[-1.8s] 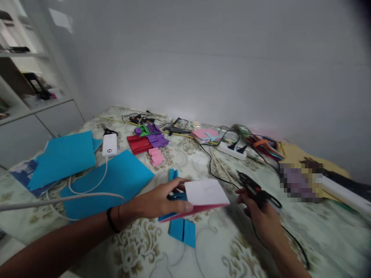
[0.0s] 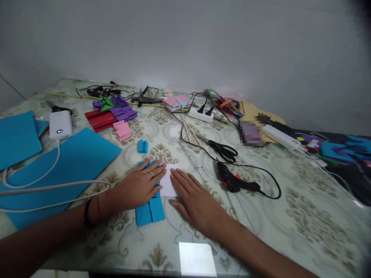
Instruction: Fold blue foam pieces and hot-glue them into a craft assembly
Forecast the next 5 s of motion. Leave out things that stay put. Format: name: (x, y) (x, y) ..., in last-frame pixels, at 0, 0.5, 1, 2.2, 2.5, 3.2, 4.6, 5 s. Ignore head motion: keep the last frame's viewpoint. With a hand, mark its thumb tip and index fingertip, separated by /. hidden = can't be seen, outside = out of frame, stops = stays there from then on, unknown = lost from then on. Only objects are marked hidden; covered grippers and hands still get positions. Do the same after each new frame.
blue and white folded craft assembly: (161, 180) (161, 180) (161, 180) (161, 203) (160, 204) stops
black hot glue gun: (232, 180) (232, 180) (232, 180) (214, 188) (197, 189) (199, 190) (199, 195) (200, 194)
left hand: (162, 188)/(168, 173) (160, 192)/(167, 172) (159, 192)/(168, 172) (155, 215)/(164, 200) (155, 218)/(164, 200) (150, 199)/(159, 178) (155, 191)/(160, 182) (155, 191)/(161, 183)
right hand: (172, 201)/(168, 177) (165, 198)/(165, 173) (181, 196)/(173, 171) (198, 189)/(206, 196) (184, 191)/(192, 196) (184, 192)/(192, 196) (181, 194)/(192, 200) (182, 193)/(194, 200)

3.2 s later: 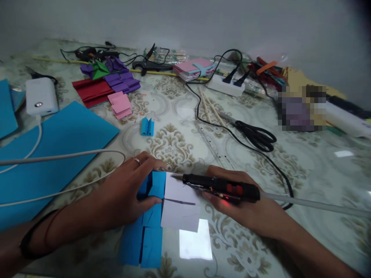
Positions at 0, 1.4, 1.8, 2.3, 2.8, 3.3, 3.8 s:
blue and white folded craft assembly: (165, 200) (163, 203) (164, 203) (161, 198) (160, 197) (158, 194) (153, 191)
black hot glue gun: (223, 188) (225, 196) (226, 194) (225, 199) (220, 202) (215, 196) (219, 188)
left hand: (154, 194)/(166, 169) (161, 188)/(168, 174) (161, 189)/(168, 176) (158, 183)/(165, 171) (156, 182)/(164, 169) (153, 183)/(160, 168) (147, 176)/(155, 165)
right hand: (201, 189)/(214, 196) (199, 194)/(215, 204) (199, 192)/(217, 203) (200, 195)/(211, 206) (201, 203)/(199, 203) (203, 200)/(196, 183) (206, 192)/(202, 187)

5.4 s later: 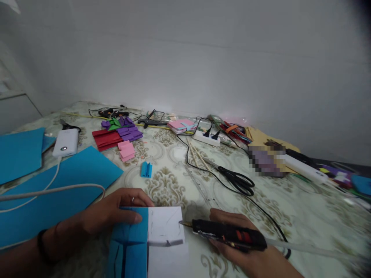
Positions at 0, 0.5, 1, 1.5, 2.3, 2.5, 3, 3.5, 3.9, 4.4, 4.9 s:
blue and white folded craft assembly: (148, 242) (151, 248) (158, 250) (160, 251) (162, 246) (161, 246) (158, 241) (157, 239) (160, 244) (159, 241) (158, 239)
black hot glue gun: hidden (233, 236) (230, 243) (227, 253) (227, 264) (227, 267) (233, 260) (237, 246) (232, 251) (230, 260) (234, 252)
left hand: (145, 220)/(152, 212) (149, 227)/(156, 216) (156, 232)/(162, 220) (157, 231)/(164, 219) (159, 230)/(164, 217) (157, 228)/(163, 215) (155, 223)/(159, 213) (155, 222)/(159, 212) (156, 227)/(161, 215) (154, 222)/(159, 212) (153, 222)/(157, 211)

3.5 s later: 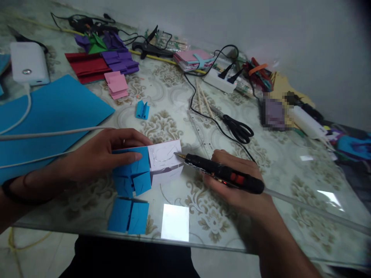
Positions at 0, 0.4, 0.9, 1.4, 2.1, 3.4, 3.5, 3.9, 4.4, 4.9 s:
folded blue square piece: (128, 216) (128, 216) (128, 216) (128, 216) (128, 216) (128, 216) (128, 216) (124, 225) (178, 170) (166, 170)
blue and white folded craft assembly: (150, 168) (152, 171) (151, 170) (150, 168) (147, 161) (143, 152) (142, 153) (140, 158) (144, 171) (145, 179)
black hot glue gun: (225, 174) (220, 177) (216, 182) (221, 177) (223, 166) (221, 146) stops
left hand: (148, 155)/(152, 148) (149, 159)/(155, 150) (146, 155)/(153, 148) (146, 155)/(151, 147) (142, 148)/(147, 141) (136, 141)/(144, 131) (136, 141)/(144, 131) (136, 145)/(144, 137) (139, 155)/(150, 148) (142, 161)/(153, 155)
right hand: (203, 170)/(219, 182) (197, 173)/(211, 182) (195, 181)/(211, 188) (199, 173)/(213, 183) (199, 167)/(212, 176) (135, 246)/(137, 207) (126, 245)/(125, 210) (127, 246)/(120, 228) (177, 187)/(173, 176) (168, 181)/(162, 171)

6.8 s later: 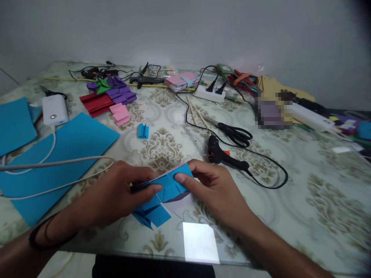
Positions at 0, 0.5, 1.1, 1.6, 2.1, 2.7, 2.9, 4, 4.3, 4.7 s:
folded blue square piece: (175, 182) (176, 182) (171, 184) (169, 180) (162, 170) (161, 175) (155, 182) (157, 183) (158, 182) (159, 181)
blue and white folded craft assembly: (162, 199) (163, 200) (160, 206) (160, 203) (158, 193) (158, 198) (156, 206) (159, 207) (160, 206) (160, 203)
left hand: (161, 187)/(154, 194) (162, 186)/(158, 191) (163, 187)/(154, 197) (166, 182)/(155, 193) (162, 174)/(155, 182) (163, 180)/(158, 184) (162, 176)/(155, 184) (160, 174)/(156, 182) (164, 174)/(154, 186) (163, 171)/(153, 184)
right hand: (173, 174)/(177, 183) (174, 176)/(177, 183) (168, 176)/(176, 186) (167, 178)/(174, 190) (167, 181)/(169, 184) (167, 183)/(169, 187) (163, 184)/(172, 194) (168, 182)/(175, 191) (165, 181)/(179, 191) (165, 177)/(179, 190)

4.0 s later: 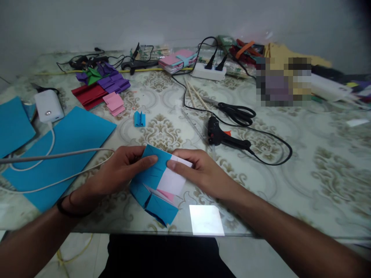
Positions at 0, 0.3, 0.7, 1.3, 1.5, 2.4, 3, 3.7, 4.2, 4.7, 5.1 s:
folded blue square piece: (154, 168) (155, 167) (156, 166) (154, 162) (160, 156) (172, 161) (174, 166) (172, 180) stops
blue and white folded craft assembly: (157, 190) (158, 189) (158, 187) (154, 186) (157, 177) (160, 181) (160, 184) (156, 193) stops
left hand: (156, 159)/(154, 168) (160, 159)/(153, 172) (159, 157)/(152, 170) (164, 174)/(153, 166) (162, 169)/(159, 167) (155, 169)/(151, 170) (156, 170)/(156, 169) (160, 180)/(155, 182) (159, 172)/(157, 176) (157, 167)/(150, 173) (146, 144)/(138, 166)
right hand: (163, 165)/(173, 174) (161, 165)/(177, 174) (161, 161)/(177, 173) (158, 167)/(173, 175) (166, 158)/(176, 168) (167, 164)/(171, 151) (165, 170)/(171, 154) (160, 178)/(167, 183) (159, 179)/(167, 184) stops

